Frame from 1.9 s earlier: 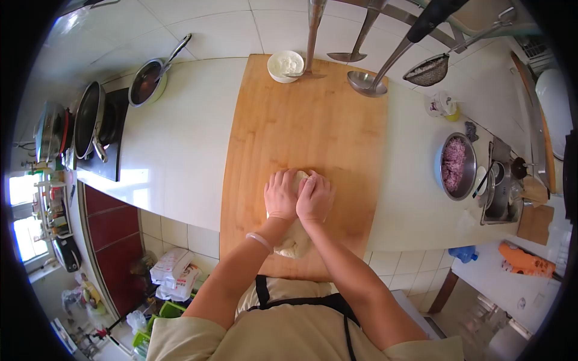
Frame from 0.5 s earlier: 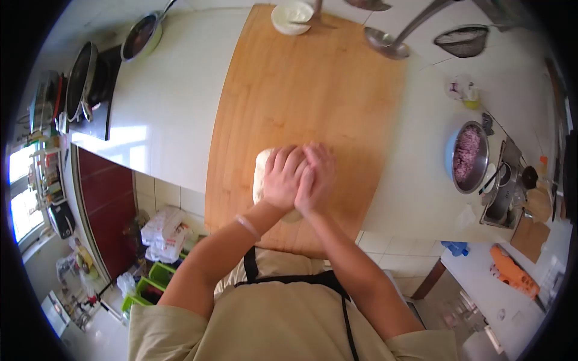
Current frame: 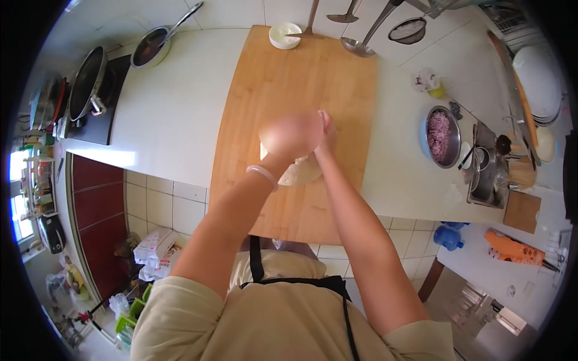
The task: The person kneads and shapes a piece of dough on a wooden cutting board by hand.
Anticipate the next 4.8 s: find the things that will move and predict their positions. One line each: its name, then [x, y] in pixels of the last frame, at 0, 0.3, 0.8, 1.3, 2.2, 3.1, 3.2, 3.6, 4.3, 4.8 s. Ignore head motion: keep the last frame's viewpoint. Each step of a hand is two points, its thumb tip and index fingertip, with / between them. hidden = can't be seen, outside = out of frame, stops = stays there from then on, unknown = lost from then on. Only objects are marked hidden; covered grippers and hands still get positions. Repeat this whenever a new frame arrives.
pale lump of dough: [291, 161] [290, 188] [297, 158] [294, 148] [292, 180] [287, 161] [287, 179] [271, 195] [264, 116] [266, 172]
left hand: [313, 129]/[304, 128] [301, 175]/[298, 165] [303, 173]/[296, 158] [315, 123]/[304, 121] [290, 199]/[286, 180] [292, 124]/[286, 128] [286, 155]/[281, 151] [264, 216]/[258, 197] [254, 85]/[252, 80] [261, 152]/[258, 145]
right hand: [320, 113]/[319, 112] [300, 162]/[301, 154] [305, 173]/[301, 153] [320, 119]/[317, 111] [296, 198]/[293, 181] [305, 129]/[305, 129] [296, 159]/[298, 154] [267, 216]/[263, 197] [270, 84]/[269, 81] [267, 155]/[270, 143]

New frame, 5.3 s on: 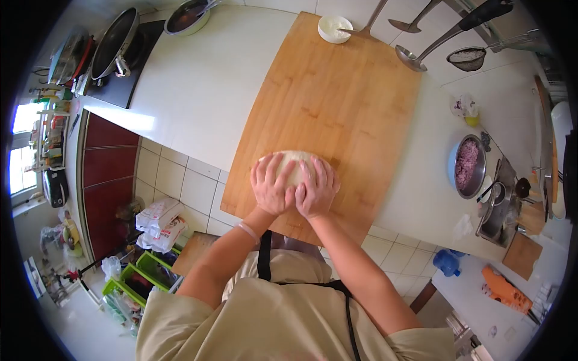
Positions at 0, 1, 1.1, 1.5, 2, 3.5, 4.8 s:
pale lump of dough: [295, 173] [284, 228] [286, 220] [304, 159] [303, 145] [309, 163] [323, 148]
left hand: [294, 182]/[292, 160] [280, 248]/[279, 233] [281, 242]/[280, 224] [306, 155]/[306, 137] [282, 126]/[276, 116] [328, 108]/[319, 112] [352, 142]/[354, 133]
right hand: [300, 181]/[303, 162] [284, 246]/[286, 226] [285, 240]/[289, 219] [313, 153]/[321, 141] [330, 134]/[324, 144] [348, 126]/[341, 125] [357, 132]/[364, 122]

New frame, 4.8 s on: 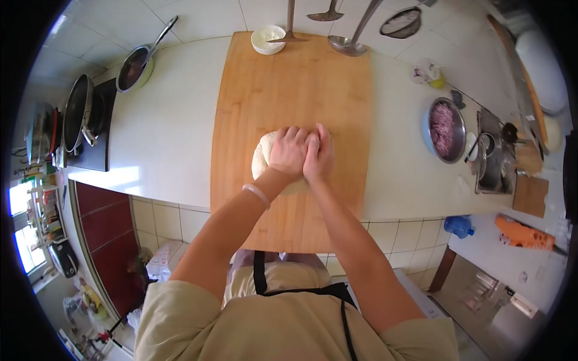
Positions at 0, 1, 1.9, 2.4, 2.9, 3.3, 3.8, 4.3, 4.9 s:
pale lump of dough: [284, 162] [289, 172] [284, 183] [279, 181] [278, 131] [272, 178] [264, 180] [259, 146] [243, 130]
left hand: [312, 148]/[312, 138] [297, 190]/[289, 172] [283, 162]/[278, 150] [277, 199]/[269, 180] [270, 107]/[266, 98] [263, 154]/[261, 146] [257, 193]/[248, 174] [251, 115]/[247, 108] [190, 165]/[197, 158]
right hand: [312, 138]/[318, 124] [294, 190]/[291, 166] [293, 163]/[296, 155] [283, 197]/[281, 178] [281, 108]/[282, 104] [271, 155]/[276, 149] [261, 189]/[260, 169] [261, 113]/[266, 108] [252, 145]/[239, 115]

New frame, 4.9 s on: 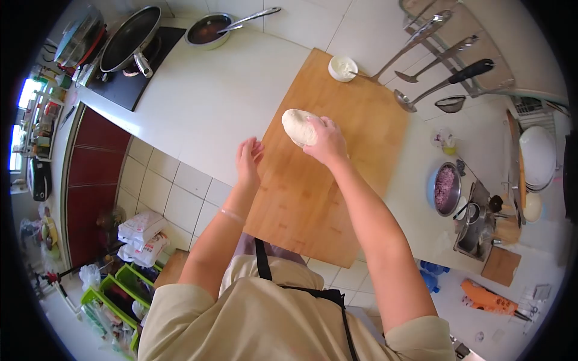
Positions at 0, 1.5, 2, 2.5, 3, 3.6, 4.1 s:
pale lump of dough: [309, 132] [320, 199] [329, 213] [333, 174] [328, 190] [330, 192] [337, 164]
left hand: [248, 141]/[253, 138] [344, 142]/[332, 141] [332, 229]/[332, 214] [349, 177]/[350, 164] [357, 159]/[346, 160] [330, 209]/[327, 192] [352, 156]/[352, 147]
right hand: [310, 148]/[311, 118] [356, 169]/[345, 166] [330, 226]/[330, 212] [350, 170]/[350, 157] [368, 155]/[358, 153] [334, 209]/[334, 191] [356, 157]/[353, 149]

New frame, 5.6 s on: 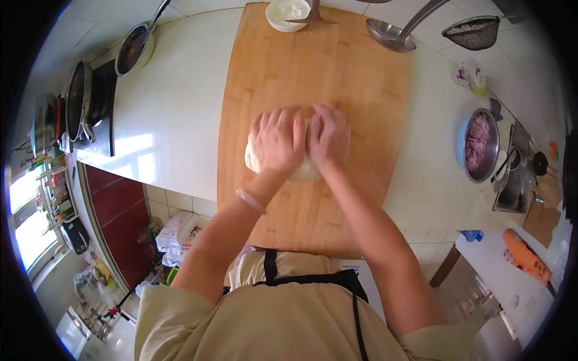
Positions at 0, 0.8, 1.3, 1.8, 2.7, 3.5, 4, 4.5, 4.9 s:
pale lump of dough: [296, 151] [290, 216] [288, 172] [271, 159] [278, 209] [278, 207] [292, 232] [289, 185] [290, 198]
left hand: [299, 119]/[296, 111] [282, 224]/[274, 200] [275, 146]/[273, 137] [209, 110]/[222, 105] [300, 201]/[291, 178] [274, 144]/[263, 125] [310, 236]/[303, 221] [313, 166]/[310, 152] [306, 159]/[301, 147]
right hand: [314, 117]/[315, 106] [287, 233]/[289, 213] [292, 144]/[293, 131] [258, 165]/[255, 144] [287, 199]/[290, 175] [309, 157]/[295, 155] [296, 248]/[291, 228] [304, 167]/[305, 146] [321, 147]/[325, 135]

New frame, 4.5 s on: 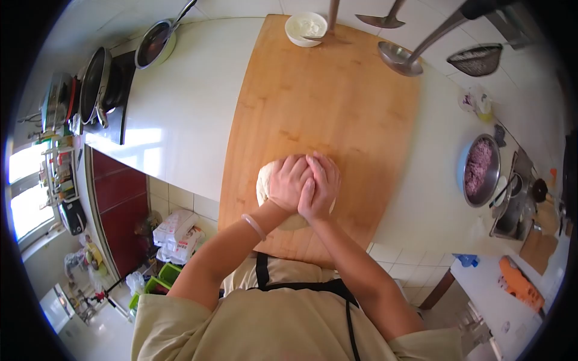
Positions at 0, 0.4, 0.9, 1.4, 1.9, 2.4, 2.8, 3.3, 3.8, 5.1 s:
pale lump of dough: [291, 193] [291, 205] [288, 235] [296, 190] [291, 202] [290, 231] [286, 192] [291, 185] [280, 238] [273, 184]
left hand: [316, 177]/[315, 164] [310, 170]/[307, 158] [297, 249]/[294, 229] [311, 186]/[308, 168] [308, 168]/[300, 165] [286, 247]/[281, 224] [281, 201]/[278, 176] [284, 157]/[279, 150] [277, 250]/[271, 229] [209, 197]/[212, 190]
right hand: [307, 177]/[310, 158] [325, 160]/[331, 149] [284, 255]/[285, 235] [302, 188]/[302, 165] [318, 159]/[316, 151] [290, 253]/[287, 234] [285, 202]/[289, 179] [297, 156]/[299, 152] [279, 253]/[283, 235] [275, 195]/[258, 172]

